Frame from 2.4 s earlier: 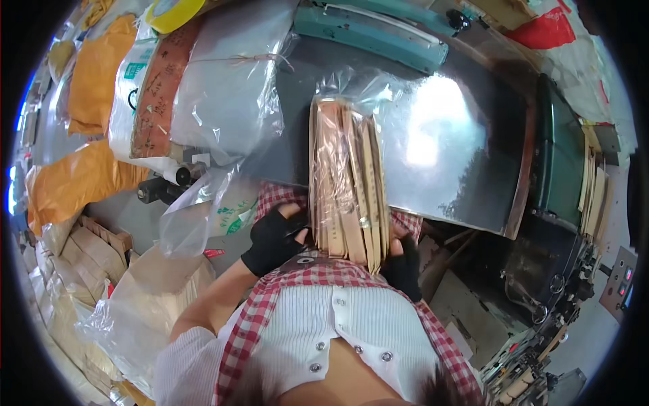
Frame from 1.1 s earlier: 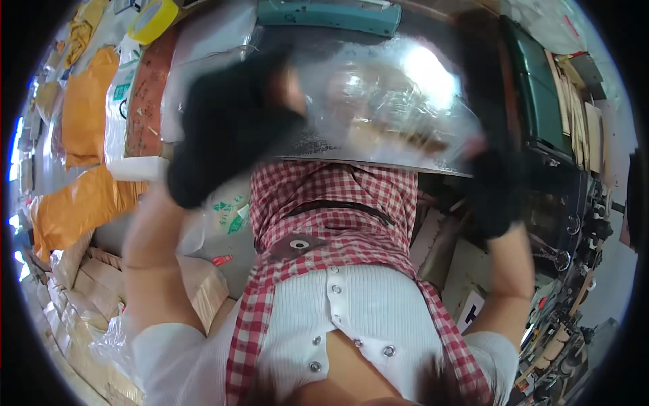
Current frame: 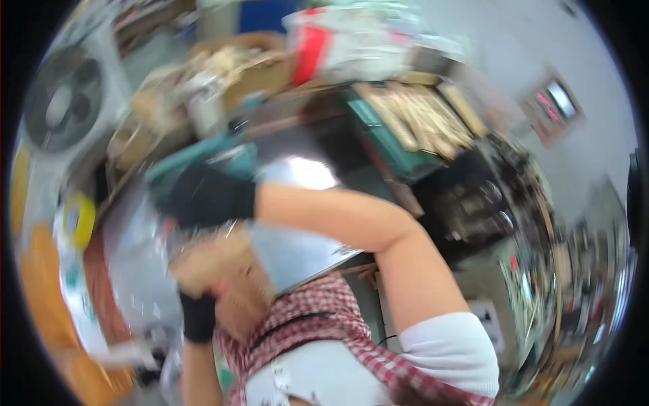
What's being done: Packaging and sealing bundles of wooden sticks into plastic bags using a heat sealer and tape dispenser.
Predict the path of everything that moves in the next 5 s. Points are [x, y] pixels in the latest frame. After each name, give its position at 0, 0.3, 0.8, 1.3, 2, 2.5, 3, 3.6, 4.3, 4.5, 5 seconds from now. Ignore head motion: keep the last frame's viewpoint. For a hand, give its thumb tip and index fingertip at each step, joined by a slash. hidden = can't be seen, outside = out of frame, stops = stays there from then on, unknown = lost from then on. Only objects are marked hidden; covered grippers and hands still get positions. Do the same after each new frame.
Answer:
bagged bundle of paper-sleeved sticks: [225, 279] [244, 251] [225, 225] [229, 228] [181, 270] [197, 365] [192, 360] [192, 350] stops
clear plastic bag: hidden hidden hidden hidden hidden [217, 291] [217, 291] [210, 288] [202, 289] [188, 284] [159, 280]
large translucent bag with green print: [181, 376] [181, 376] [181, 376] [181, 376] [188, 361] [203, 360] [201, 365] [183, 356] [180, 367] stops
left hand: [226, 282]/[210, 260] [235, 234]/[235, 223] [210, 207]/[205, 189] [196, 228]/[215, 223] [155, 356]/[128, 349] [192, 389]/[185, 385] [181, 391]/[184, 393] [178, 363]/[168, 364] [178, 289]/[180, 291] [167, 294]/[170, 293] [154, 311]/[147, 314]
right hand: [197, 208]/[197, 203] [230, 121]/[237, 113] [249, 149]/[250, 129] [244, 154]/[252, 131] [187, 274]/[177, 251] [200, 355]/[185, 352] [201, 351]/[186, 348] [223, 319]/[210, 312] [188, 274]/[188, 281] [186, 256]/[184, 265] [172, 231]/[174, 228]

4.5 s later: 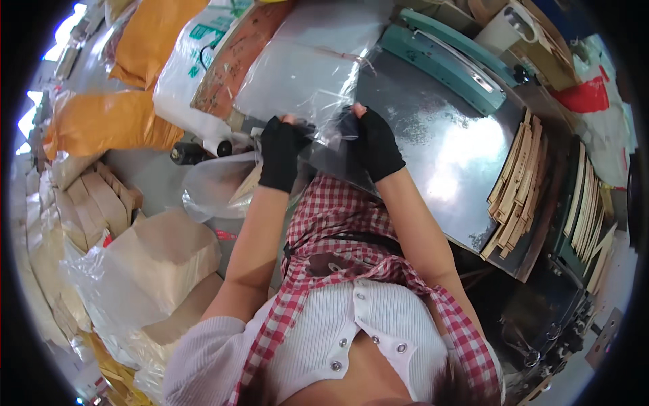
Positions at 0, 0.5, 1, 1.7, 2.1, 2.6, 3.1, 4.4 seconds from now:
clear plastic bag: [324, 127] [300, 97] [296, 93] stops
left hand: [298, 116]/[299, 118] [262, 118]/[249, 115] [421, 159]/[435, 137] [430, 140]/[439, 121] [432, 137]/[436, 121] [431, 137]/[436, 118] [432, 136]/[437, 117] [447, 121]/[453, 98]
right hand: [360, 106]/[348, 109] [368, 73]/[372, 72] [429, 146]/[433, 147] [445, 128]/[463, 111] [442, 129]/[453, 121] [442, 131]/[452, 124] [442, 131]/[452, 124] [582, 228]/[588, 234]

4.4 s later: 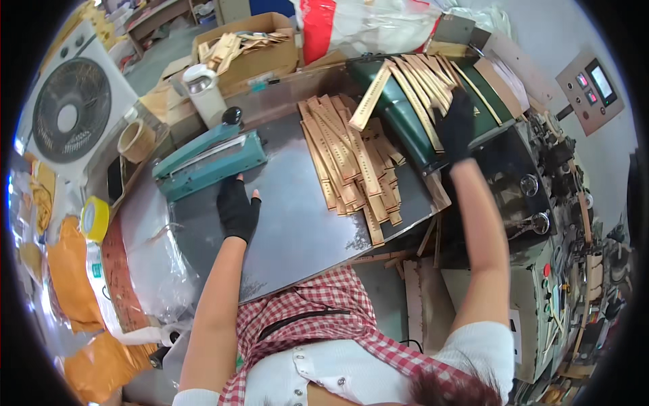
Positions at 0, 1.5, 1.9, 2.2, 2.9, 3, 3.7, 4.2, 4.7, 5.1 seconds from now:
bundle of paper-sleeved sticks: [350, 160] [298, 251] [248, 186] [225, 226] [232, 294] [229, 296] [258, 292] [273, 278] [237, 230] [255, 286]
clear plastic bag: [162, 269] [162, 269] [162, 269] [162, 269] [162, 269] [162, 269] [191, 240] [255, 249] [224, 203] [246, 277]
left hand: [254, 193]/[240, 176] [286, 229]/[287, 221] [278, 246]/[208, 191] [253, 275]/[178, 184] [246, 269]/[244, 224] [228, 270]/[234, 227] [225, 236]/[223, 229] [252, 304]/[239, 294] [224, 248]/[218, 244] [257, 339]/[250, 334]
right hand: [433, 105]/[445, 98] [303, 236]/[301, 221] [271, 253]/[266, 190] [256, 265]/[241, 147] [207, 261]/[188, 213] [210, 255]/[190, 220] [226, 233]/[211, 226] [312, 286]/[310, 268] [261, 216]/[261, 206] [306, 302]/[306, 291]

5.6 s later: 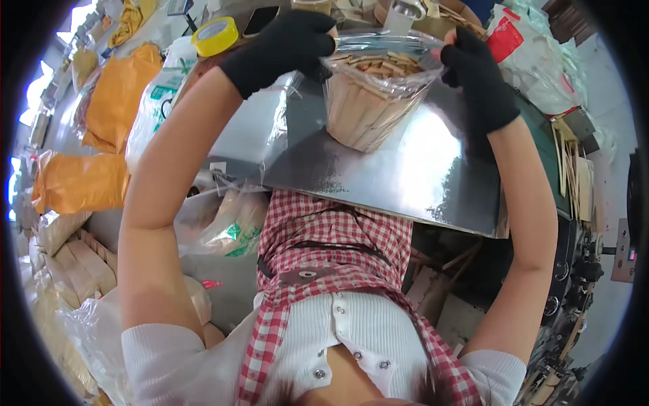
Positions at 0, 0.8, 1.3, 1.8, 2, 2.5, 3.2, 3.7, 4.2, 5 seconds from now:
bundle of paper-sleeved sticks: [370, 99] [382, 183] [386, 145] [350, 152] [357, 140] [364, 114] [361, 100] [359, 119] [254, 123] [232, 235]
clear plastic bag: [375, 86] [381, 175] [384, 144] [337, 169] [352, 134] [366, 112] [361, 103] [360, 116] [256, 114] [232, 236]
teal heat sealer: [380, 49] [380, 49] [380, 49] [380, 49] [380, 49] [351, 52] [354, 64] [359, 64] [368, 70] [368, 70]
large translucent bag with green print: [218, 221] [218, 221] [218, 221] [218, 221] [218, 221] [218, 221] [218, 221] [218, 221] [211, 215] [230, 232]
left hand: [335, 51]/[332, 44] [307, 143]/[298, 120] [386, 123]/[385, 108] [343, 205]/[360, 162] [348, 161]/[346, 134] [372, 97]/[374, 85] [339, 92]/[354, 104] [346, 92]/[361, 101] [191, 169]/[170, 160] [193, 248]/[184, 245]
right hand: [439, 51]/[442, 46] [396, 129]/[394, 125] [414, 112]/[426, 91] [391, 155]/[396, 146] [374, 84]/[380, 77] [404, 33]/[414, 29] [403, 83]/[410, 69] [405, 93]/[419, 77] [281, 135]/[288, 128] [247, 231]/[241, 224]

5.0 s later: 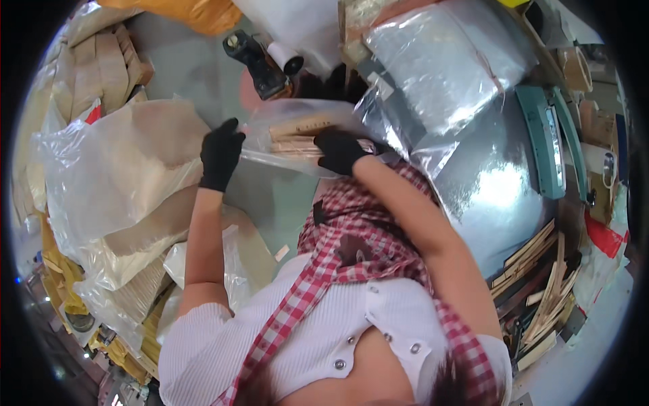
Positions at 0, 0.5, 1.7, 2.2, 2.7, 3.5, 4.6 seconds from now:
bundle of paper-sleeved sticks: [302, 146] [298, 139] [309, 137] [309, 131] [309, 131] hidden hidden
clear plastic bag: [302, 146] [298, 139] [309, 137] [309, 131] [309, 131] hidden hidden
clear plastic bag: [406, 132] [406, 132] [382, 128] [406, 125] [430, 69] [436, 55] [436, 55]
large translucent bag with green print: [299, 137] [303, 135] [314, 130] [340, 127] stops
left hand: [242, 128]/[233, 116] [237, 133]/[233, 110] [309, 112]/[307, 101] [417, 107]/[406, 95] [374, 50]/[367, 46] [511, 186]/[534, 171] [513, 171]/[527, 152]
right hand: [318, 148]/[316, 135] [358, 167]/[364, 169] [382, 142]/[386, 134] [420, 110]/[409, 112] [473, 79]/[474, 80] [490, 209]/[490, 212] [508, 217]/[510, 219]

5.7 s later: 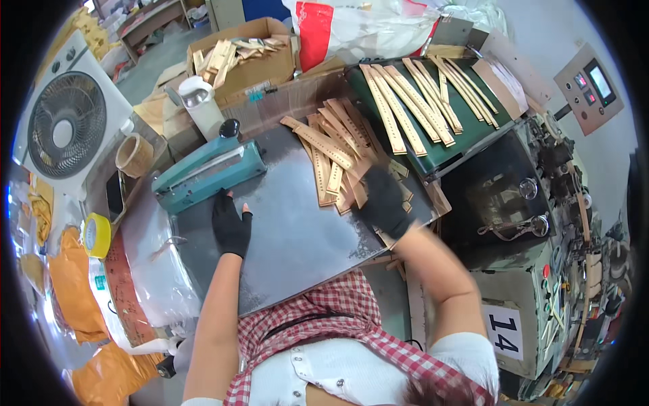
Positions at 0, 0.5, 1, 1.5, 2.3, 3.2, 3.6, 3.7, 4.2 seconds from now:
bundle of paper-sleeved sticks: [345, 162] [345, 162] [340, 176] [310, 235] [261, 191] [202, 272] [242, 307] [229, 315] [256, 305]
clear plastic bag: [160, 279] [160, 279] [160, 279] [160, 279] [160, 279] [160, 279] [160, 279] [160, 279] [192, 292]
left hand: [241, 207]/[227, 193] [243, 209]/[228, 193] [325, 154]/[295, 153] [312, 216]/[306, 194] [278, 266]/[193, 207] [203, 280]/[180, 216] [203, 284]/[217, 242] [199, 301]/[211, 247] [176, 295]/[174, 295]
right hand: [343, 186]/[347, 170] [438, 89]/[459, 87] [340, 141]/[357, 121] [321, 233]/[314, 215] [269, 260]/[261, 220] [215, 295]/[189, 202] [206, 271]/[193, 233] [198, 293]/[170, 224] [218, 265]/[206, 263]

